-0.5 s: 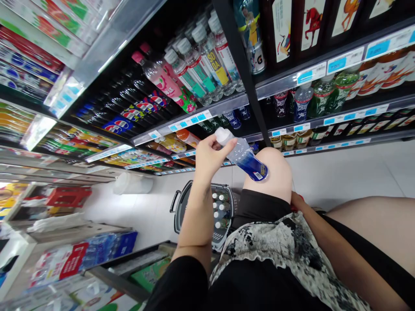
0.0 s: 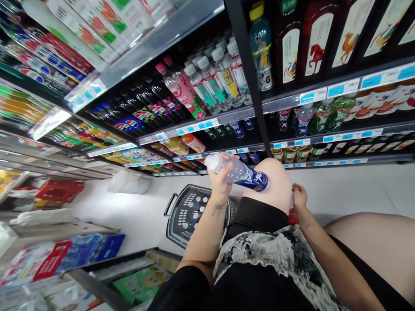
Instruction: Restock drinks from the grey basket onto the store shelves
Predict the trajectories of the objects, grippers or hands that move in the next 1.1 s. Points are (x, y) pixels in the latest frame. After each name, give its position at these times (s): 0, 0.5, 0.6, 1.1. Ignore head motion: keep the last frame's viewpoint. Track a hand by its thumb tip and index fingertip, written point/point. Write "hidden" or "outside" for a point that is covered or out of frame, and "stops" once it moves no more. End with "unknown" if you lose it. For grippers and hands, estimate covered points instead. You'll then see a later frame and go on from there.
clear drink bottle with blue label and white cap: (240, 173) (263, 175) (260, 174) (240, 171)
left hand: (232, 161)/(226, 159) (249, 147)/(251, 149) (250, 147)/(253, 150) (236, 167)/(227, 154)
right hand: (293, 185)/(292, 183) (273, 187)/(263, 169) (267, 186)/(264, 165) (245, 191)/(246, 164)

